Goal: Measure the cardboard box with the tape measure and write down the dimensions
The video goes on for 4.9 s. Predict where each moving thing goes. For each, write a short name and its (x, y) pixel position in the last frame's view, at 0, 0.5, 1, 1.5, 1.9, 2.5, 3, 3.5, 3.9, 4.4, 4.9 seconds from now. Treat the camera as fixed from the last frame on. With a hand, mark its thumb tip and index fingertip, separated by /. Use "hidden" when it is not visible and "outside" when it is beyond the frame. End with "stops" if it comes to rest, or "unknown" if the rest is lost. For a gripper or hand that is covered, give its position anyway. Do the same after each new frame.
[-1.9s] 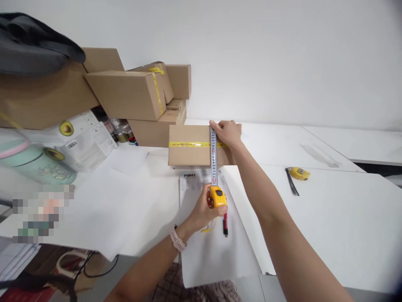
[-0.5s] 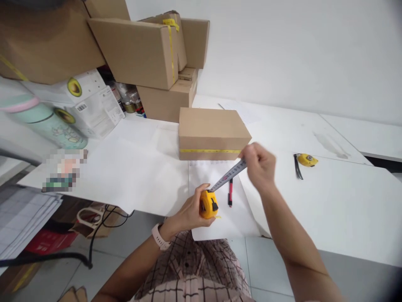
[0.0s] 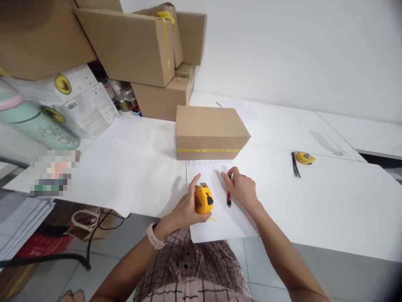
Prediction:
yellow tape measure with yellow strap: (203, 200) (190, 178) (186, 178) stops
red and black pen: (229, 192) (231, 189) (244, 172) (229, 160) stops
left hand: (209, 212)/(198, 173) (187, 184)/(195, 170) (216, 202)/(221, 183) (222, 193)/(221, 175) stops
right hand: (222, 174)/(226, 176) (233, 182)/(225, 181) (228, 161)/(229, 167) (213, 157)/(216, 161) (215, 157)/(219, 162) stops

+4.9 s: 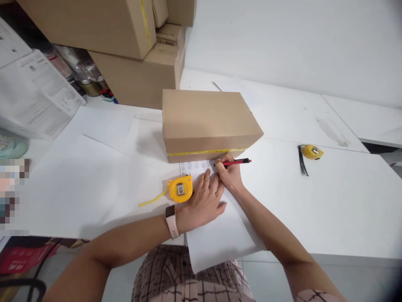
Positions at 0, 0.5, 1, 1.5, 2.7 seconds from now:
yellow tape measure with yellow strap: (180, 189) (180, 189) (180, 189) (180, 189) (197, 198)
red and black pen: (234, 163) (234, 162) (234, 163) (237, 163) (240, 221)
left hand: (225, 202)/(221, 180) (225, 202)/(222, 180) (225, 202)/(222, 180) (224, 202)/(221, 181) (204, 205)/(199, 188)
right hand: (217, 161)/(222, 166) (217, 161)/(223, 166) (217, 161)/(222, 166) (219, 159)/(224, 166) (252, 191)/(240, 189)

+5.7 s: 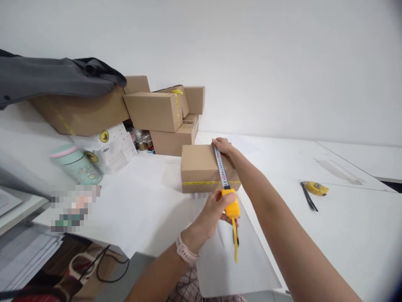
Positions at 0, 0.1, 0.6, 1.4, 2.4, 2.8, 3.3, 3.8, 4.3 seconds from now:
cardboard box with yellow tape: (209, 168) (209, 168) (209, 168) (212, 165) (209, 153) (209, 153) (209, 153) (209, 161) (211, 166)
yellow tape measure with yellow strap: (231, 203) (231, 196) (233, 196) (180, 172) (225, 209) (227, 210) (226, 210) (213, 227) (213, 241)
left hand: (238, 194)/(232, 196) (239, 185)/(233, 189) (237, 181)/(236, 189) (185, 167)/(182, 166) (233, 209)/(228, 200) (236, 214)/(227, 200) (234, 213)/(227, 200) (221, 240)/(216, 218) (221, 258)/(216, 227)
right hand: (215, 139)/(215, 145) (213, 139)/(214, 145) (209, 141)/(212, 146) (236, 146)/(235, 151) (222, 129)/(225, 139) (220, 130)/(225, 140) (220, 130)/(225, 140) (227, 134)/(228, 142) (245, 150)/(234, 154)

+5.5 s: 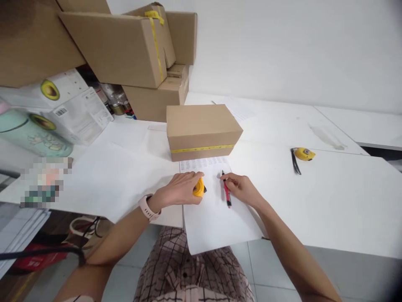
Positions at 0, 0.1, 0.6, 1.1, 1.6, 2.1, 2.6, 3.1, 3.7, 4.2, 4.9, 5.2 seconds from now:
red and black pen: (227, 190) (218, 183) (233, 160) (230, 160) stops
left hand: (199, 196)/(205, 179) (202, 197)/(205, 184) (209, 197)/(211, 176) (211, 190)/(213, 175) stops
right hand: (227, 182)/(221, 181) (229, 178)/(222, 174) (225, 152)/(220, 159) (212, 157)/(216, 160) (212, 158)/(218, 163) stops

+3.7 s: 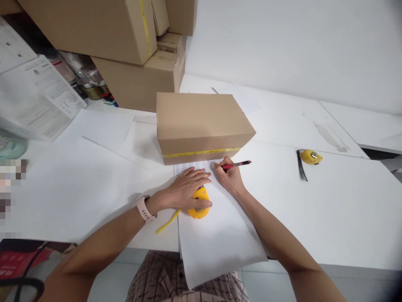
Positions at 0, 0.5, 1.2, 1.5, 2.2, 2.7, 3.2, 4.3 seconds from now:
red and black pen: (234, 165) (233, 165) (233, 165) (233, 165) (233, 164) (235, 163) (233, 165) (227, 203)
left hand: (213, 206)/(213, 185) (214, 206)/(212, 184) (214, 206)/(213, 184) (213, 206)/(213, 185) (213, 205)/(213, 184) (213, 205)/(213, 184) (213, 205)/(213, 185) (209, 220)/(205, 186)
right hand: (215, 164)/(222, 169) (214, 165)/(222, 170) (215, 165)/(222, 170) (216, 165)/(222, 170) (217, 165)/(222, 169) (217, 165)/(223, 169) (217, 165)/(223, 169) (235, 188)/(227, 186)

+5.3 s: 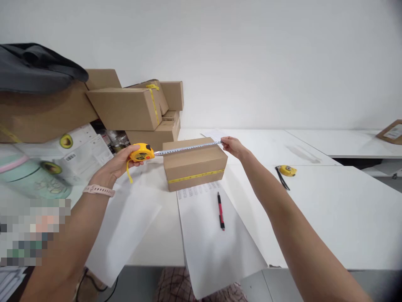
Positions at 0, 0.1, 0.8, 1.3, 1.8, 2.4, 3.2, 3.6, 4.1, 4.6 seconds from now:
cardboard box with yellow tape: (194, 164) (194, 164) (194, 164) (194, 164) (194, 164) (194, 164) (196, 159) (195, 147) (196, 147) (197, 157)
yellow tape measure with yellow strap: (142, 153) (141, 153) (146, 155) (152, 160) (213, 186) (209, 187) (163, 167) (173, 161) (216, 198) (217, 202)
left hand: (142, 146)/(145, 149) (142, 147)/(144, 149) (146, 150)/(151, 153) (154, 159)/(156, 151) (214, 175)/(212, 178) (208, 178)/(209, 179) (170, 166)/(164, 162) (183, 161)/(173, 154) (224, 201)/(216, 192) (226, 203)/(217, 195)
right hand: (218, 141)/(224, 142) (217, 142)/(222, 143) (208, 145)/(211, 151) (211, 140)/(214, 144) (185, 135)/(189, 141) (188, 132)/(191, 138) (212, 139)/(213, 144) (208, 127)/(209, 135) (209, 126)/(209, 133) (207, 123)/(209, 138)

